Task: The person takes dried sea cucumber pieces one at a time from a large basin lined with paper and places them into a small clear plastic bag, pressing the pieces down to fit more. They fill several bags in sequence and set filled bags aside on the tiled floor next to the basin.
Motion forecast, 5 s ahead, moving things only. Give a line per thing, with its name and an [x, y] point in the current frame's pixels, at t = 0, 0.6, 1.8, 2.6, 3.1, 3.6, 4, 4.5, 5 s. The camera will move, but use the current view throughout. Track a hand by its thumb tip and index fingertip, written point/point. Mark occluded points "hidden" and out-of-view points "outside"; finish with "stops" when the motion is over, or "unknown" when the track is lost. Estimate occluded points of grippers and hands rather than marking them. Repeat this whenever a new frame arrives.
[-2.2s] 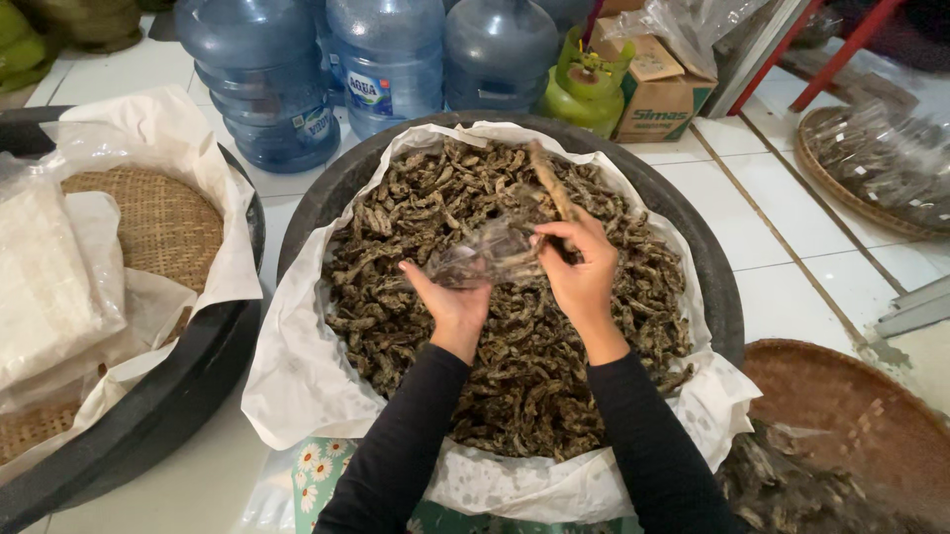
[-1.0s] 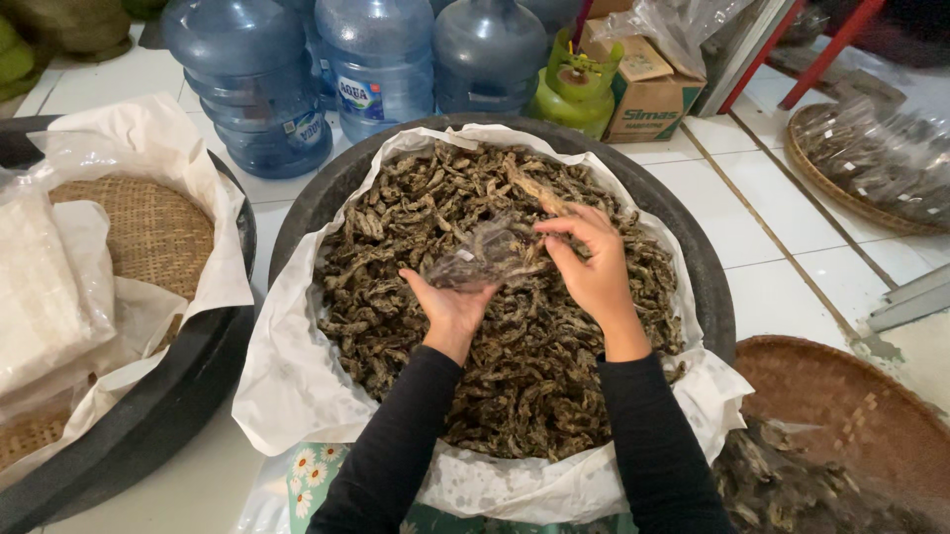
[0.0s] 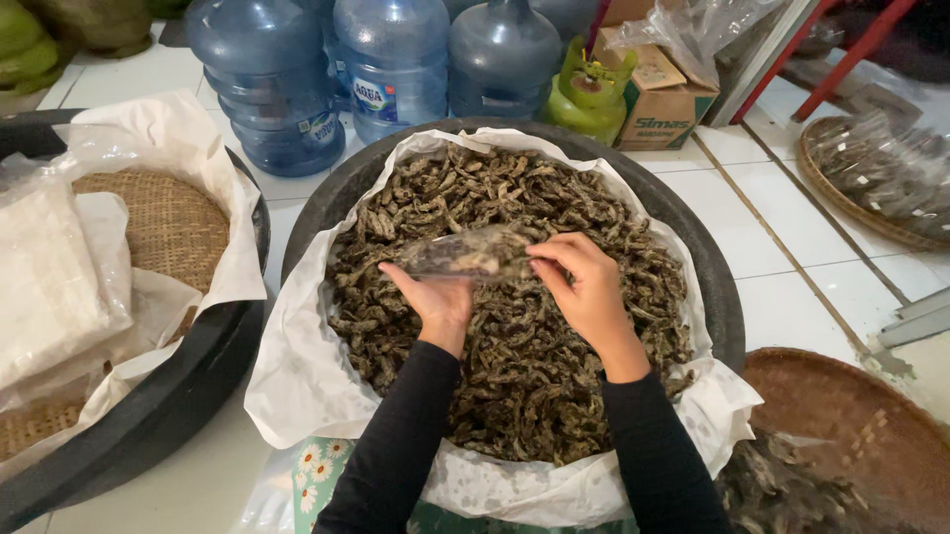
small clear plastic bag: [466, 257] [445, 251] [463, 265] [459, 252] [414, 242] [450, 251] [487, 263] [491, 260] [448, 251]
left hand: [382, 263]/[429, 240] [390, 246]/[411, 229] [419, 247]/[444, 236] [429, 237]/[444, 234] [357, 242]/[379, 225] [398, 245]/[418, 232] [454, 250]/[473, 244] [449, 246]/[471, 243] [407, 244]/[425, 233]
right hand: [535, 263]/[532, 247] [491, 278]/[499, 272] [475, 302]/[482, 280] [476, 302]/[475, 276] [459, 397]/[427, 376] [527, 263]/[535, 250] [515, 278]/[522, 245] [532, 270]/[532, 259] [537, 301]/[527, 291]

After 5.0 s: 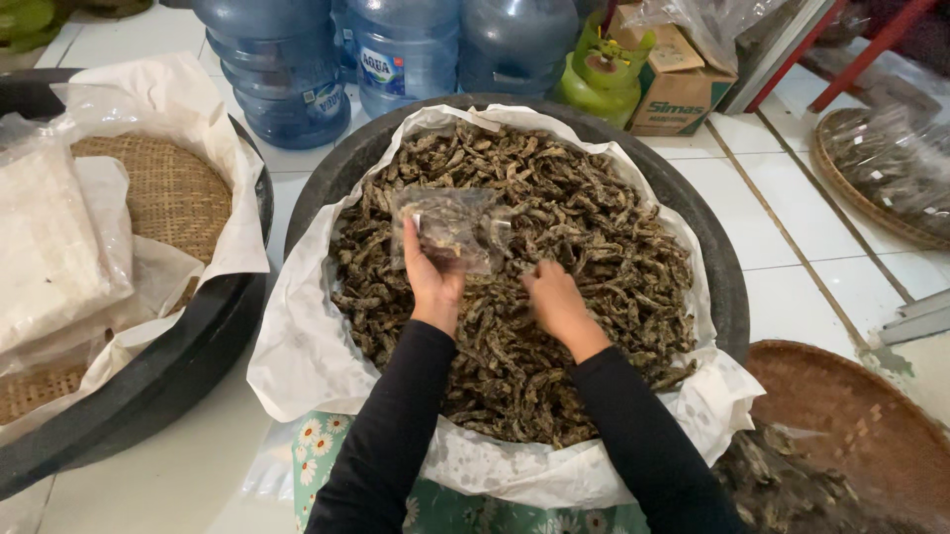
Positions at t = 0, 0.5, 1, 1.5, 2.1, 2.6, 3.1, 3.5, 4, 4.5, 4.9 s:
small clear plastic bag: [450, 230] [445, 226] [503, 247] [801, 333] [900, 521] hidden hidden hidden hidden hidden hidden
left hand: [407, 222]/[427, 211] [405, 215]/[425, 207] [484, 237]/[506, 237] [680, 333]/[671, 319] [455, 300]/[452, 279] [294, 366]/[269, 337] [316, 441]/[322, 404] [341, 363]/[341, 338] [356, 324]/[348, 289] [334, 378]/[323, 337] [306, 431]/[293, 438]
right hand: [538, 285]/[528, 274] [539, 249]/[557, 241] [541, 274]/[545, 244] [790, 387]/[852, 346] [918, 476]/[940, 495] [917, 457]/outside [557, 293]/[564, 258] [526, 290]/[528, 271] [534, 284]/[536, 269] [537, 294]/[538, 279] [541, 295]/[541, 281]

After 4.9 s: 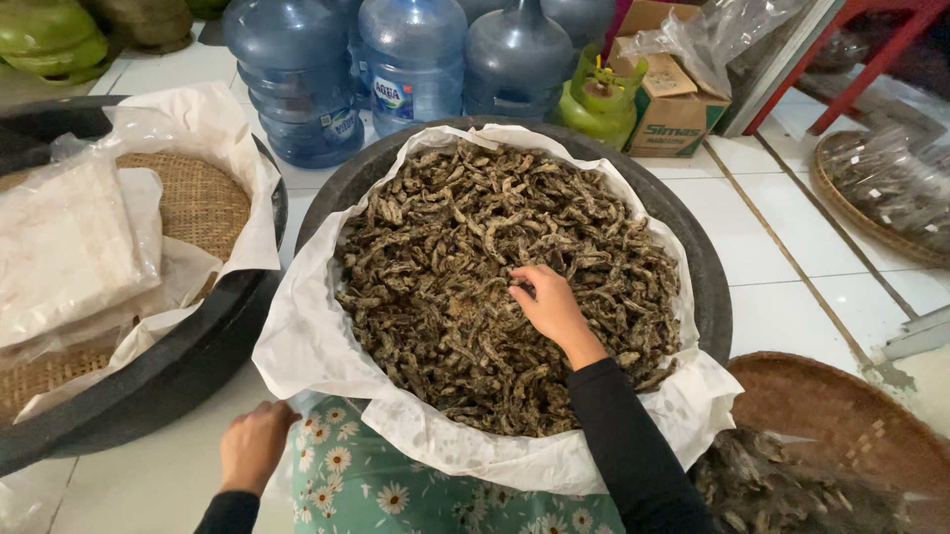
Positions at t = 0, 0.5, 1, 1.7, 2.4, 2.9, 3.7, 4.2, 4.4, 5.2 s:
small clear plastic bag: hidden [67, 473] [415, 162] [483, 194] [598, 244] [509, 282] [462, 232] [457, 228] [470, 223] [463, 227]
small bunch of dark dried sea cucumber pieces: hidden hidden hidden hidden hidden hidden hidden hidden [592, 272] [484, 188]
left hand: [292, 415]/[279, 421] [21, 493]/[47, 486] [427, 183]/[419, 156] [514, 256]/[523, 217] [602, 346]/[612, 293] [488, 231]/[477, 200] [392, 219]/[406, 228] [392, 222]/[422, 224] [400, 224]/[434, 228] [408, 234]/[456, 228]
right hand: [511, 287]/[514, 274] [513, 291]/[514, 277] [519, 276]/[517, 255] [539, 259]/[532, 235] [612, 232]/[621, 200] [489, 294]/[494, 239] [513, 392]/[514, 345] [551, 369]/[534, 354] [568, 284]/[567, 265] [486, 198]/[473, 182]

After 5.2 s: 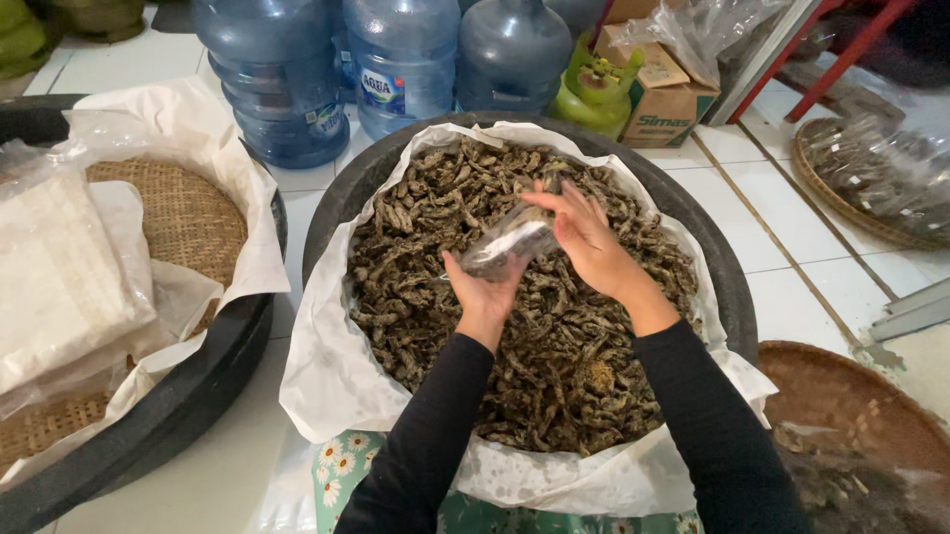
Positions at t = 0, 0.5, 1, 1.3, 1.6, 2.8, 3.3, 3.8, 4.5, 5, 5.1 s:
small clear plastic bag: [508, 242] [492, 224] [486, 222] [498, 225] [490, 217] [485, 225] [511, 238] [508, 239] [513, 234] [506, 234] [505, 232]
handful of dried sea cucumber pieces: hidden hidden hidden hidden hidden hidden [604, 191] [576, 193] [583, 206] [597, 180] [600, 175]
left hand: [440, 249]/[485, 238] [413, 246]/[466, 228] [414, 241]/[460, 223] [427, 236]/[467, 228] [419, 236]/[461, 221] [415, 240]/[460, 227] [441, 244]/[456, 252] [439, 249]/[457, 252] [431, 253]/[475, 246] [427, 261]/[475, 240] [428, 262]/[475, 242]
right hand: [555, 218]/[528, 197] [596, 217]/[592, 190] [536, 263]/[570, 226] [566, 252]/[559, 226] [527, 237]/[547, 198] [540, 249]/[526, 222] [623, 196]/[626, 165] [595, 198]/[593, 164] [576, 214]/[590, 190] [582, 184]/[570, 162] [589, 179]/[584, 162]

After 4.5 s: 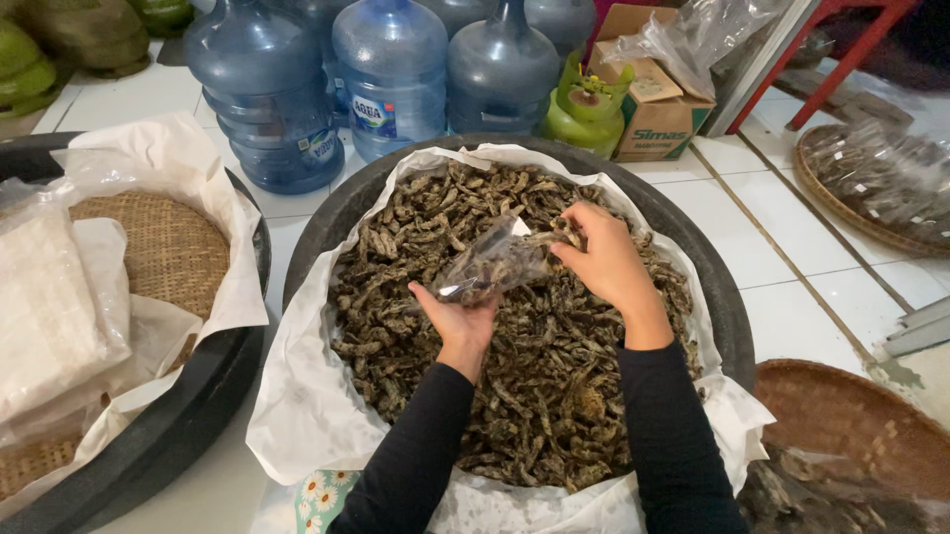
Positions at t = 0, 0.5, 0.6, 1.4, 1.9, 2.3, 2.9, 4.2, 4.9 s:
small clear plastic bag: [494, 263] [487, 263] [487, 261] [478, 257] [463, 254] [441, 254] [453, 258] [451, 258] [424, 245]
handful of dried sea cucumber pieces: [558, 237] [567, 213] [570, 208] hidden hidden hidden hidden hidden hidden
left hand: [409, 286]/[458, 275] [406, 294]/[457, 269] [407, 295]/[458, 271] [404, 294]/[461, 265] [391, 285]/[433, 254] [382, 252]/[407, 235] [417, 247]/[437, 242] [398, 265]/[420, 244] [369, 264]/[388, 240]
right hand: [551, 246]/[564, 221] [551, 218]/[539, 195] [558, 212]/[554, 195] [545, 253]/[530, 208] [524, 267]/[522, 248] [496, 270]/[483, 259] [475, 282]/[456, 247] [492, 262]/[481, 234] [502, 299]/[496, 286]

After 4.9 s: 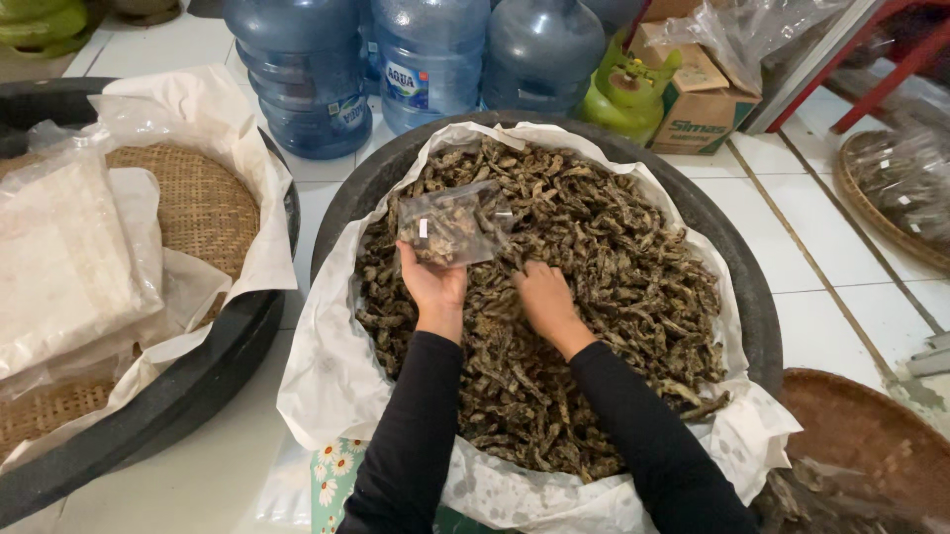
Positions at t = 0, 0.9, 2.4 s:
small clear plastic bag: [453, 224] [454, 227] [471, 235]
left hand: [396, 239]/[417, 216] [401, 243]/[421, 219] [412, 245]/[440, 218]
right hand: [526, 286]/[522, 272] [519, 263]/[517, 249] [512, 272]/[520, 236]

